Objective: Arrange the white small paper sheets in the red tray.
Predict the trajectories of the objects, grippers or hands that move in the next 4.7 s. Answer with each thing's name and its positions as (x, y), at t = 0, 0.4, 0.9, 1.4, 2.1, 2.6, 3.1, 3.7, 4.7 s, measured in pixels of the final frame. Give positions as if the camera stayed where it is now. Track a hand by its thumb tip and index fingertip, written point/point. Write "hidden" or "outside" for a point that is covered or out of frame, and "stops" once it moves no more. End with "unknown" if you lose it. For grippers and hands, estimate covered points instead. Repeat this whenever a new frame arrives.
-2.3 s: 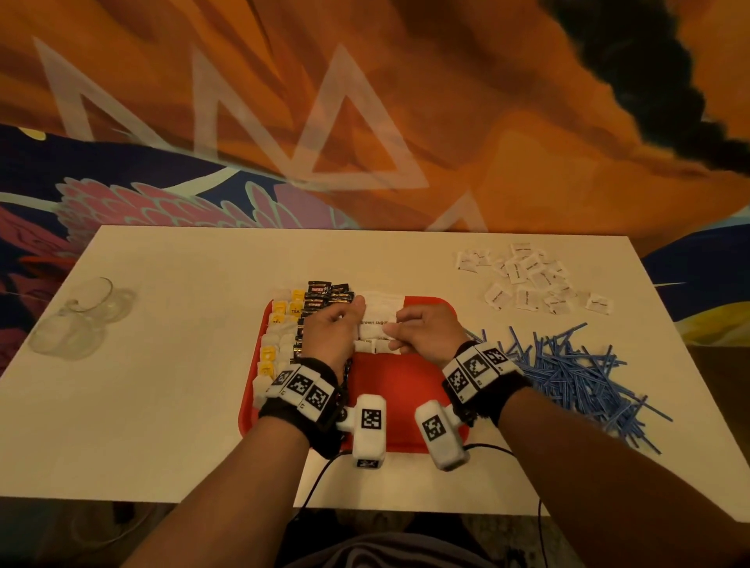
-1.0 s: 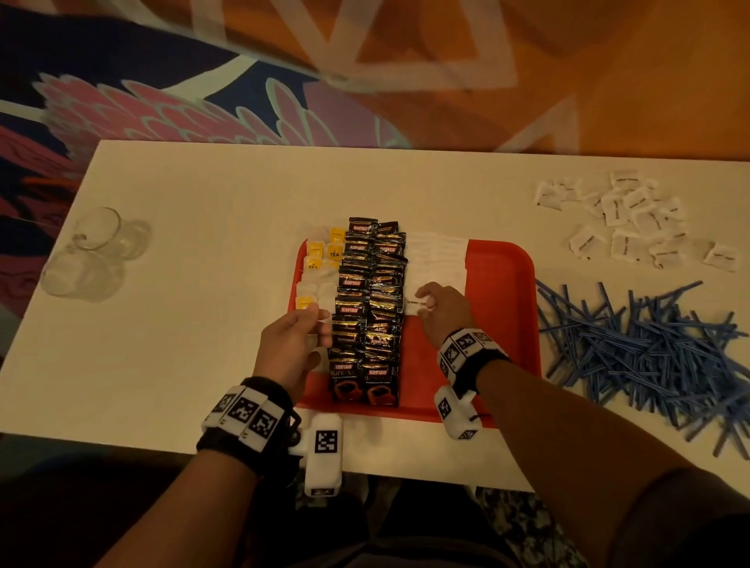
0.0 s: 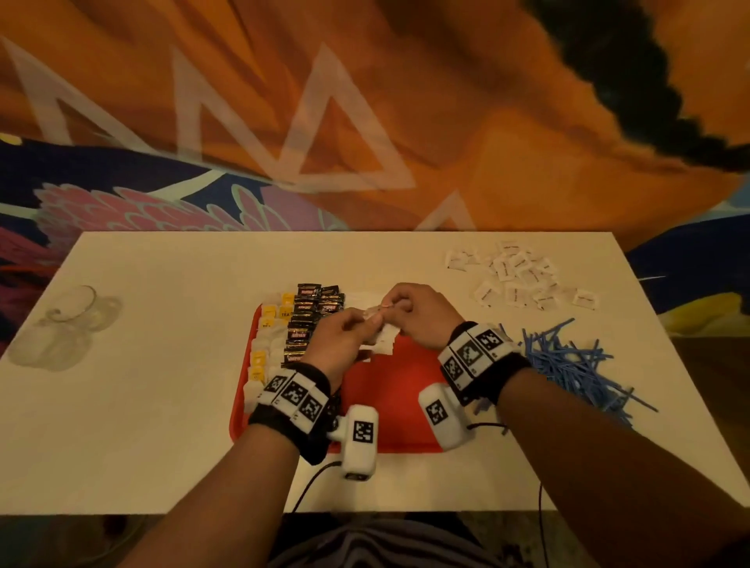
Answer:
white paper packet: (374, 312) (383, 303) (387, 325) (369, 336) (373, 349) stops
bunch of white paper packets: (463, 260) (463, 260) (463, 260) (463, 260) (463, 260) (463, 260) (463, 260) (463, 260) (487, 291)
left hand: (379, 315)/(381, 326) (379, 309)/(386, 304) (376, 304)/(383, 307) (353, 311)/(356, 322) (294, 353)/(298, 356) (292, 355)/(295, 355) (281, 342)/(286, 340) (452, 323)/(443, 306) (489, 296)/(485, 289)
right hand: (381, 312)/(383, 313) (395, 304)/(397, 302) (390, 304)/(391, 316) (378, 340)/(387, 335) (379, 351)/(385, 349) (378, 351)/(378, 344) (374, 355)/(377, 341) (492, 368)/(494, 361) (517, 340)/(522, 328)

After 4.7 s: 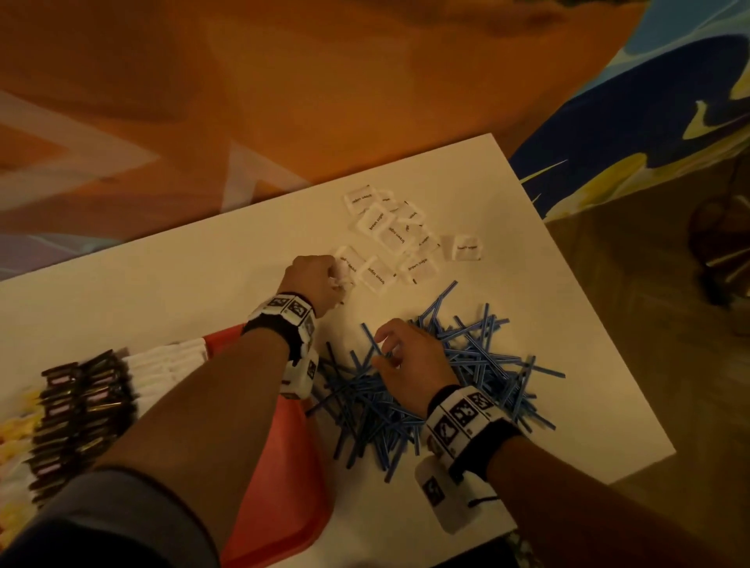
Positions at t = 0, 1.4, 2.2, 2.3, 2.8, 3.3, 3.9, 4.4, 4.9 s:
bunch of white paper packets: (340, 278) (9, 502) outside outside (63, 519) (43, 537) hidden hidden hidden
white paper packet: hidden outside outside outside (42, 489) (22, 511) (80, 472) (163, 452) (164, 451)
left hand: (339, 288)/(334, 278) outside outside outside (18, 494)/(15, 493) outside outside outside outside
right hand: (375, 359)/(375, 345) outside outside outside (56, 453)/(42, 467) (21, 506)/(43, 500) (95, 480)/(113, 463) (171, 457)/(181, 446) (175, 453)/(163, 446)

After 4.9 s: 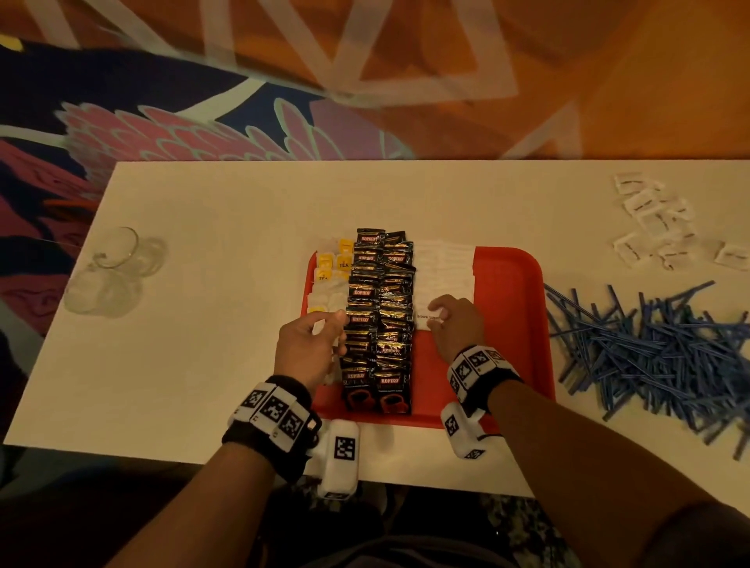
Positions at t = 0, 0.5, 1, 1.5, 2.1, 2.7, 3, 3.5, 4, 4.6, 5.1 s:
bunch of white paper packets: hidden (378, 341) (449, 328) (447, 330) (443, 331) (444, 341) (426, 348) (385, 360) (378, 362) (377, 351) (446, 330)
white paper packet: hidden hidden (469, 296) (495, 275) (495, 272) (484, 302) (460, 316) (457, 323) (454, 319) (459, 322) (459, 322)
left hand: (339, 311)/(346, 322) (354, 277)/(398, 314) (438, 251)/(477, 297) (452, 269)/(470, 283) (489, 282)/(472, 291) (474, 287)/(475, 288) (449, 282)/(452, 308) (394, 294)/(403, 318) (385, 300)/(396, 322) (367, 287)/(395, 315) (436, 238)/(479, 285)
right hand: (435, 322)/(432, 312) (434, 304)/(432, 300) (478, 284)/(483, 286) (513, 268)/(523, 268) (499, 267)/(501, 270) (496, 273)/(480, 279) (466, 318)/(474, 317) (461, 326)/(470, 324) (456, 317)/(472, 315) (447, 314)/(452, 301) (461, 294)/(465, 301)

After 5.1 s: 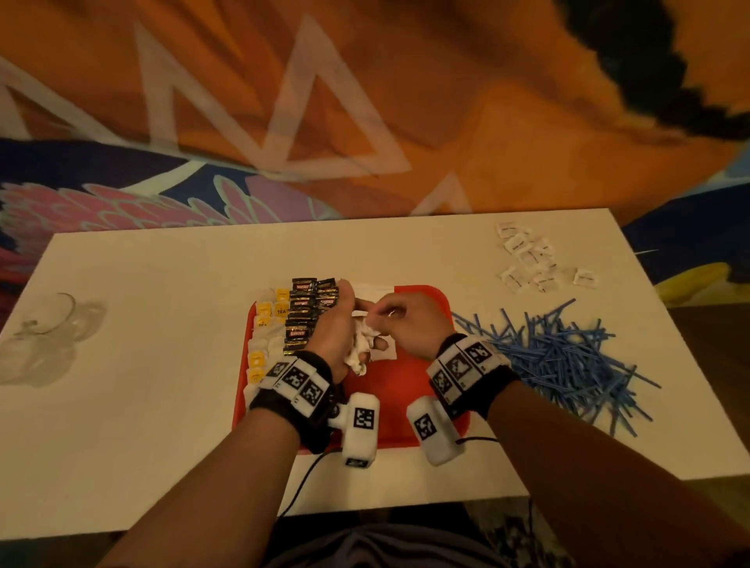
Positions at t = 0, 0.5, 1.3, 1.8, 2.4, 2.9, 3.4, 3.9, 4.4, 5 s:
bunch of white paper packets: (359, 349) (368, 356) (357, 356) (359, 363) hidden hidden hidden (287, 395) (276, 399) (314, 365)
white paper packet: (367, 323) (397, 305) (400, 306) (372, 310) (369, 317) (371, 308) (353, 326) (362, 358) (353, 358) (355, 358)
left hand: (343, 277)/(382, 311) (392, 304)/(395, 314) (378, 286)/(382, 302) (382, 310)/(380, 313) (357, 293)/(364, 299) (349, 293)/(356, 300) (333, 305)/(342, 317) (288, 351)/(300, 353) (274, 356)/(285, 359) (286, 304)/(326, 328)
right hand: (368, 319)/(369, 323) (402, 288)/(405, 293) (396, 315)/(397, 315) (391, 294)/(393, 294) (375, 301)/(378, 303) (369, 305)/(375, 304) (360, 331)/(366, 334) (369, 362)/(376, 357) (356, 357)/(362, 352) (327, 342)/(329, 332)

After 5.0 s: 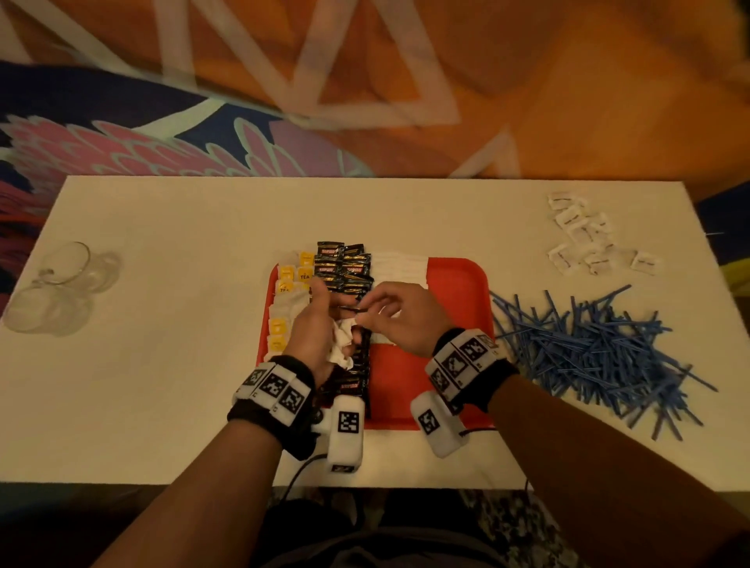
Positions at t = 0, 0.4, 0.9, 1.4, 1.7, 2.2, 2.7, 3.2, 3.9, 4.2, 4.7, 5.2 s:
bunch of white paper packets: (342, 343) (381, 332) (397, 337) (408, 333) (397, 330) hidden hidden hidden hidden (340, 360) (403, 333) (395, 328)
white paper packet: hidden (395, 307) (446, 285) (452, 270) (448, 279) (425, 290) (406, 322) (409, 331) (407, 333) (416, 338) stops
white paper packet: hidden hidden hidden hidden hidden hidden hidden hidden hidden hidden (410, 308) (430, 269)
left hand: (314, 274)/(357, 303) (368, 255)/(401, 285) (428, 269)/(428, 274) (430, 266)/(432, 267) (407, 258)/(415, 263) (397, 260)/(406, 271) (367, 294)/(370, 307) (323, 326)/(326, 337) (310, 321)/(317, 339) (315, 294)/(350, 321) (382, 248)/(420, 291) (418, 266)/(423, 268)
right hand: (358, 319)/(360, 309) (400, 300)/(401, 298) (447, 265)/(458, 280) (438, 289)/(449, 268) (432, 295)/(443, 277) (424, 276)/(422, 289) (412, 328)/(421, 320) (415, 334)/(420, 331) (406, 340)/(403, 331) (403, 320)/(406, 316) (414, 295)/(415, 303) (436, 279)/(445, 270)

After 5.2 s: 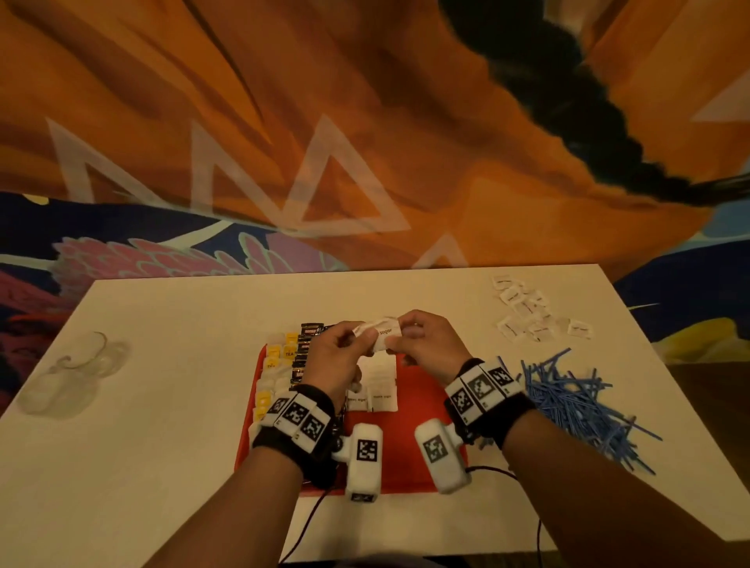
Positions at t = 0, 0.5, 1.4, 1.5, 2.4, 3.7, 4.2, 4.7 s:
white paper packet: (379, 331) (378, 344) (365, 362) (361, 368) (360, 403) stops
white paper packet: hidden hidden hidden hidden hidden (371, 347) (395, 335) (408, 339)
left hand: (370, 331)/(374, 332) (361, 325)/(364, 345) (354, 365)/(363, 342) (347, 367)/(357, 347) (285, 395)/(293, 378) (364, 336)/(367, 321) (379, 338)/(369, 330) (400, 348)/(405, 329)
right hand: (385, 340)/(390, 332) (373, 347)/(382, 346) (370, 367)/(382, 356) (368, 373)/(379, 365) (364, 403)/(376, 404) (370, 346)/(378, 343) (401, 332)/(412, 319) (412, 345)/(409, 318)

